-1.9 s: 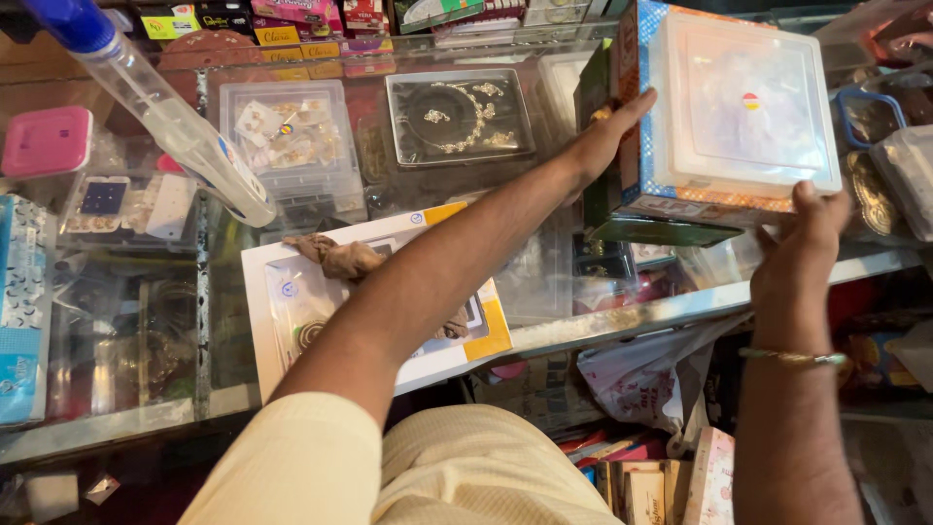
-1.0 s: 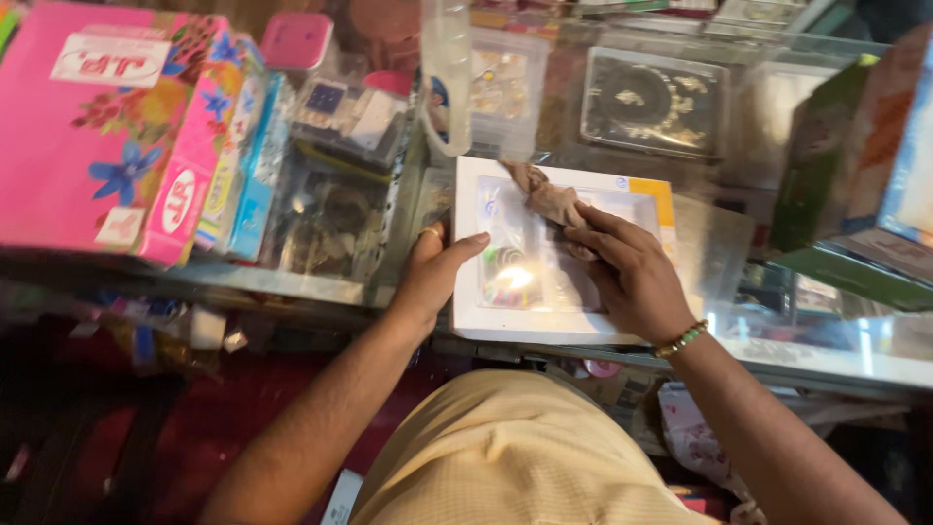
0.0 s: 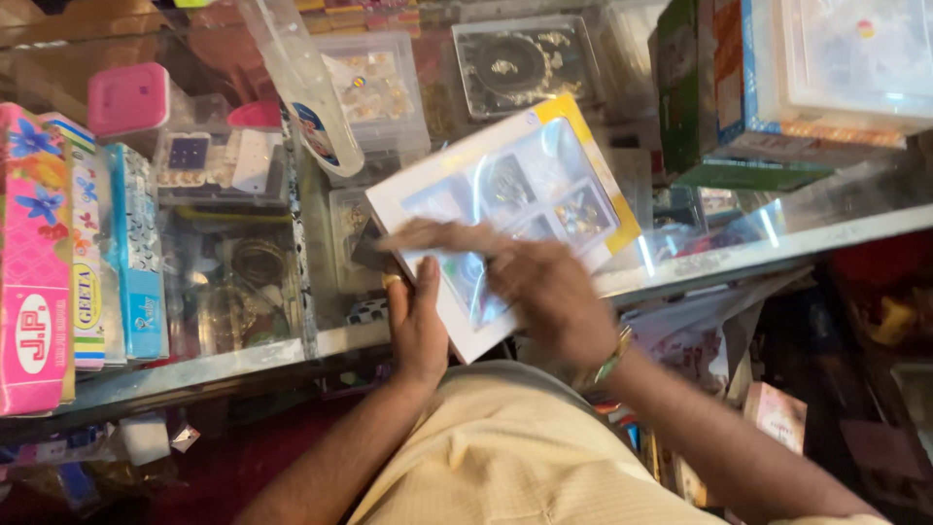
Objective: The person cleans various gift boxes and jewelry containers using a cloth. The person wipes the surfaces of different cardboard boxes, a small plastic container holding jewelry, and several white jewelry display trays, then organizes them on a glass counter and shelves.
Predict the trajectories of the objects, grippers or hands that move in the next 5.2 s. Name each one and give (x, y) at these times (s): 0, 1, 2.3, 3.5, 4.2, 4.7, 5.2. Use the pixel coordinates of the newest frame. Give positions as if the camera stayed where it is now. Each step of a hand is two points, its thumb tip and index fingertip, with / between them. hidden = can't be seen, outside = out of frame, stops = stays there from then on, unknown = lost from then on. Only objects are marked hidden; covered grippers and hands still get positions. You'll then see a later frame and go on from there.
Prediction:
brown cloth: (464, 242) (512, 259) (531, 279) (639, 262) (642, 203) (636, 242) (636, 242)
white and yellow box lid with window: (504, 223) (507, 241) (498, 211) (540, 65) (524, 78) stops
white cardboard box tray: (504, 230) (507, 250) (499, 217) (507, 209) stops
spiral metal jewelry piece: (451, 284) (451, 284) (451, 284) (451, 284) (471, 207) (359, 257) (354, 252)
bunch of colorful pins: (516, 300) (516, 300) (516, 300) (516, 300) (516, 300) (464, 290) (428, 289)
left hand: (426, 268)/(420, 247) (435, 272)/(444, 272) (437, 245)/(431, 242) (461, 55)/(439, 49) (474, 223)/(470, 180) (385, 259)/(377, 226) (416, 227)/(418, 189)
right hand: (519, 282)/(509, 260) (555, 274)/(549, 271) (617, 269)/(586, 264) (659, 249)/(651, 222) (619, 240)/(657, 192) (481, 240)/(469, 231) (476, 234)/(479, 229)

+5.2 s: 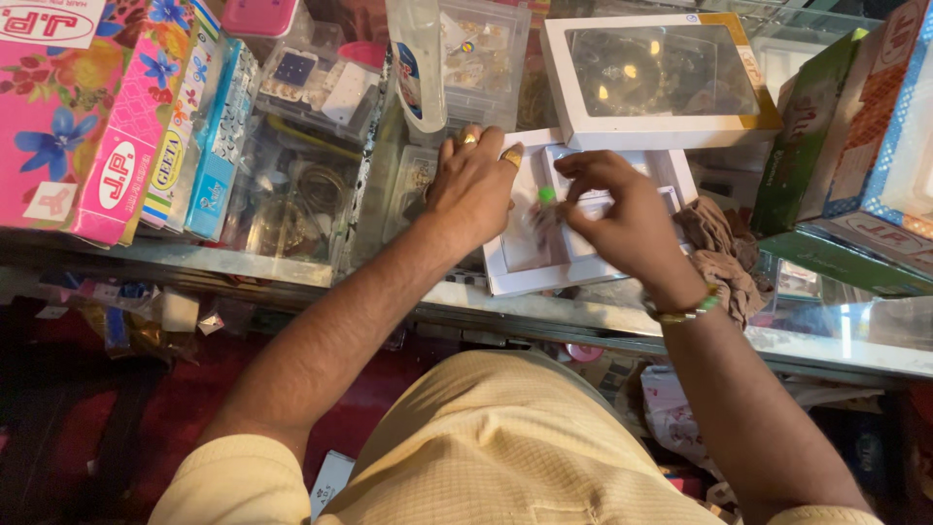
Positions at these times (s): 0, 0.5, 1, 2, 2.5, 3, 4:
bunch of colorful pins: (547, 211) (605, 197) (611, 200) (595, 192) (605, 190) (620, 191) (626, 160)
small plastic pouch: (522, 233) (522, 233) (541, 222) (576, 220) (564, 211) (536, 238) (595, 175)
left hand: (505, 188)/(519, 153) (522, 209)/(511, 169) (523, 186)/(535, 188) (522, 224)/(529, 193) (533, 241)/(541, 215) (555, 179)/(513, 199) (584, 197)/(590, 159)
right hand: (567, 208)/(570, 205) (614, 182)/(610, 152) (611, 192)/(621, 151) (571, 203)/(580, 195) (577, 187)/(581, 189) (626, 208)/(608, 175) (615, 155)/(626, 129)

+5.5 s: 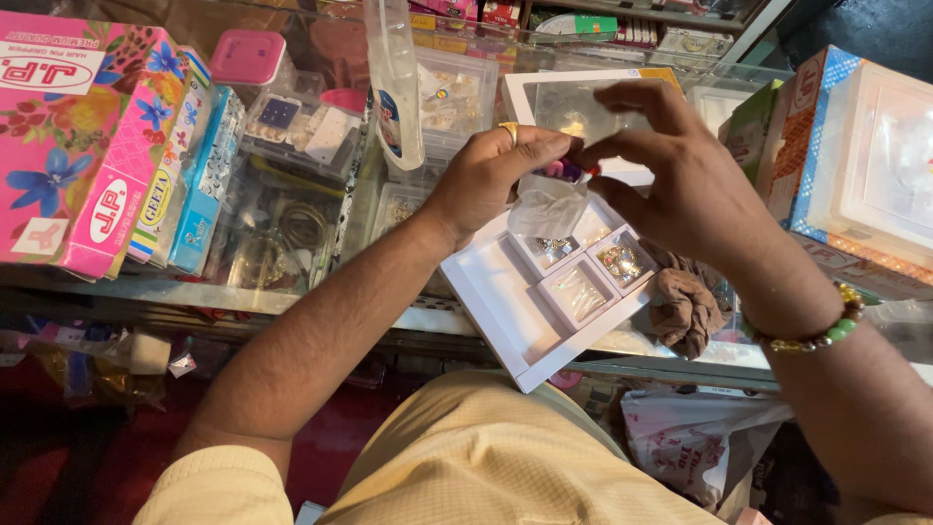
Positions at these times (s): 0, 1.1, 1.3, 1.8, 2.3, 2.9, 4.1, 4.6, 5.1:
brown cloth: (682, 303) (682, 303) (682, 303) (682, 303) (682, 303) (682, 303) (680, 249) (562, 212) (505, 178)
bunch of colorful pins: (569, 169) hidden hidden hidden hidden (472, 171) (469, 179) stops
small plastic pouch: (547, 204) (566, 233) (555, 231) (539, 268) (525, 267) (473, 175) stops
small white display case with dark jewelry: (548, 248) hidden hidden hidden hidden hidden (556, 228) (510, 250) (502, 248)
left hand: (553, 143)/(575, 149) (554, 214)/(540, 118) (548, 220)/(541, 201) (513, 232)/(521, 229) (509, 252)/(497, 232) (420, 200)/(409, 167) (523, 262)/(567, 204) (542, 290)/(509, 199) (521, 293)/(456, 197)
right hand: (594, 198)/(577, 162) (582, 205)/(595, 189) (579, 219)/(591, 188) (582, 244)/(579, 236) (566, 272)/(556, 222) (511, 194)/(505, 187) (662, 303)/(701, 263) (535, 285)/(547, 251) (541, 230)/(548, 193)

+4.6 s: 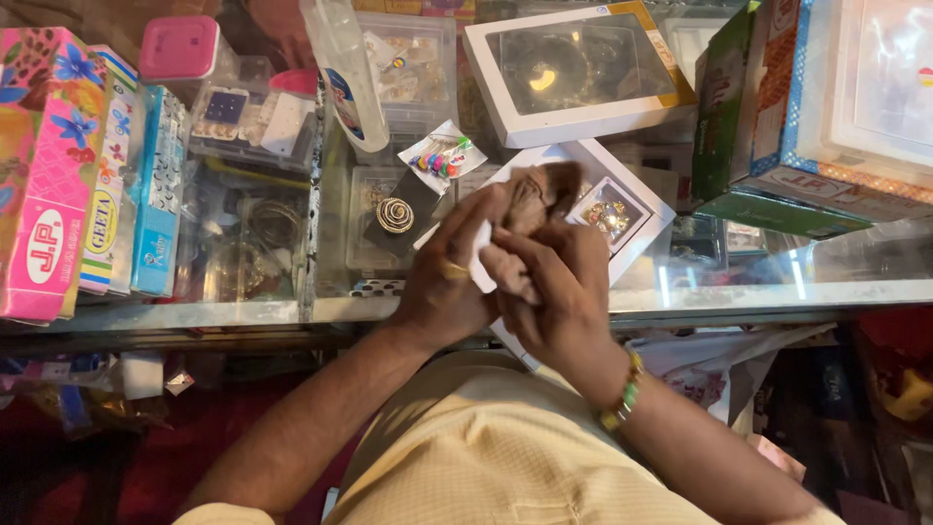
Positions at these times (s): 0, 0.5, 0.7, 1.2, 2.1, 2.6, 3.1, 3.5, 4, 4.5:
brown cloth: (528, 226) (500, 178) (475, 250) (517, 232) (497, 186) (512, 308) (513, 334) (416, 299) (413, 329) (438, 436)
small white display case with dark jewelry: (488, 241) (479, 243) (468, 272) (484, 258) (492, 284) (479, 288) (458, 278) (430, 280) (455, 321) (360, 238)
left hand: (528, 278)/(481, 185) (504, 285)/(419, 191) (496, 308)/(434, 219) (496, 326)/(415, 191) (502, 346)/(423, 179) (485, 345)/(423, 237) (441, 334)/(463, 248) (422, 306)/(448, 268) (451, 349)/(478, 301) (395, 293)/(336, 213)
right hand: (519, 274)/(529, 238) (520, 216)/(524, 173) (505, 254)/(498, 215) (550, 230)/(531, 185) (528, 201)/(516, 176) (552, 246)/(510, 227) (549, 322)/(538, 276) (497, 341)/(470, 310) (486, 263)/(463, 217) (481, 335)/(446, 345)

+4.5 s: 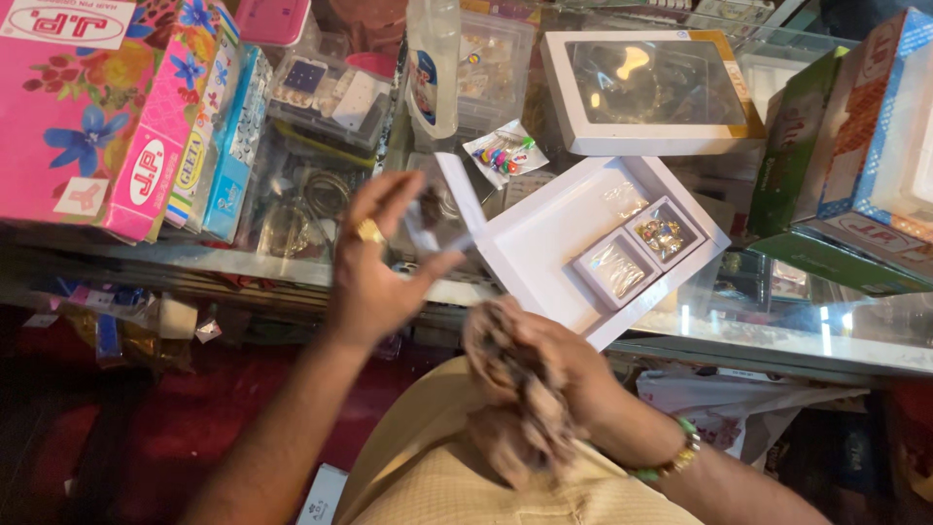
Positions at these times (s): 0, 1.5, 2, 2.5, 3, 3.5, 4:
brown cloth: (516, 391) (740, 295) (621, 275) (624, 319) (608, 337) (615, 253) (623, 382)
small white display case with dark jewelry: (442, 209) (419, 236) stops
small white display case with clear window: (617, 268) (673, 264) (618, 274) (611, 269) (595, 274) (582, 294) (585, 287)
left hand: (464, 266)/(423, 182) (632, 323)/(652, 220) (595, 318)/(587, 218) (587, 320)/(609, 241) (568, 313)/(586, 228) (582, 338)/(594, 287) (565, 351)/(537, 288)
right hand: (536, 320)/(498, 326) (753, 293)/(739, 257) (615, 280)/(626, 237) (603, 281)/(601, 260) (613, 289)/(606, 276) (612, 230)/(616, 195) (594, 305)/(562, 289)

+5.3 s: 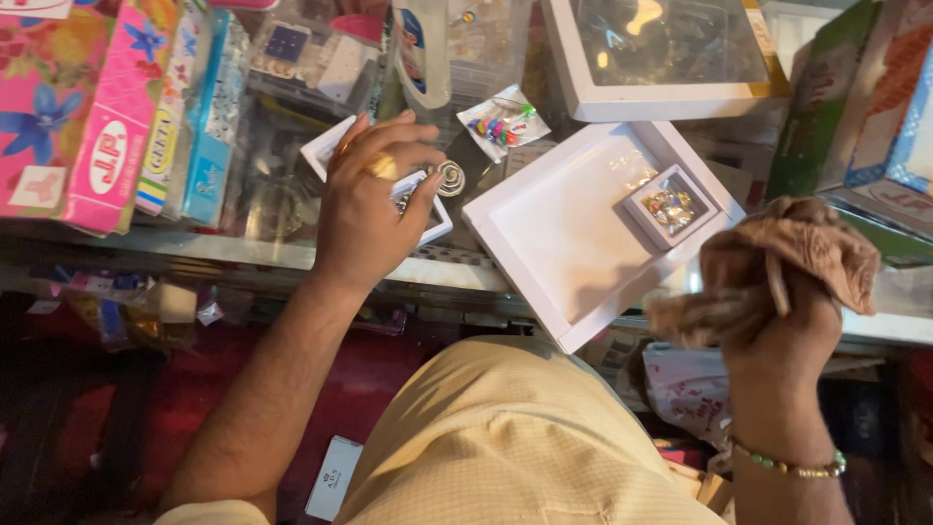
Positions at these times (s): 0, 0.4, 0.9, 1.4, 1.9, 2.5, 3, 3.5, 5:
brown cloth: (773, 270) (574, 223) (586, 227) stops
spiral metal jewelry piece: (448, 178) (448, 178) (448, 178) (448, 178) (448, 178) (448, 178) (482, 162) (446, 236) (448, 253)
small white display case with clear window: (338, 150) (352, 158) (501, 212) (527, 320) (530, 267) (394, 234) (387, 234) (431, 246) (438, 248)
left hand: (426, 175)/(421, 159) (348, 202)/(342, 138) (487, 269)/(470, 199) (529, 372)/(547, 258) (517, 355)/(502, 220) (411, 287)/(329, 194) (412, 289)/(332, 201) (450, 306)/(380, 217) (454, 302)/(410, 191)
right hand: (784, 246)/(768, 222) (600, 249)/(614, 187) (519, 254)/(518, 174) (552, 326)/(499, 286) (598, 253)/(507, 236) (471, 199)/(467, 167) (480, 176)/(479, 147) (453, 243)/(448, 203) (488, 269)/(477, 198)

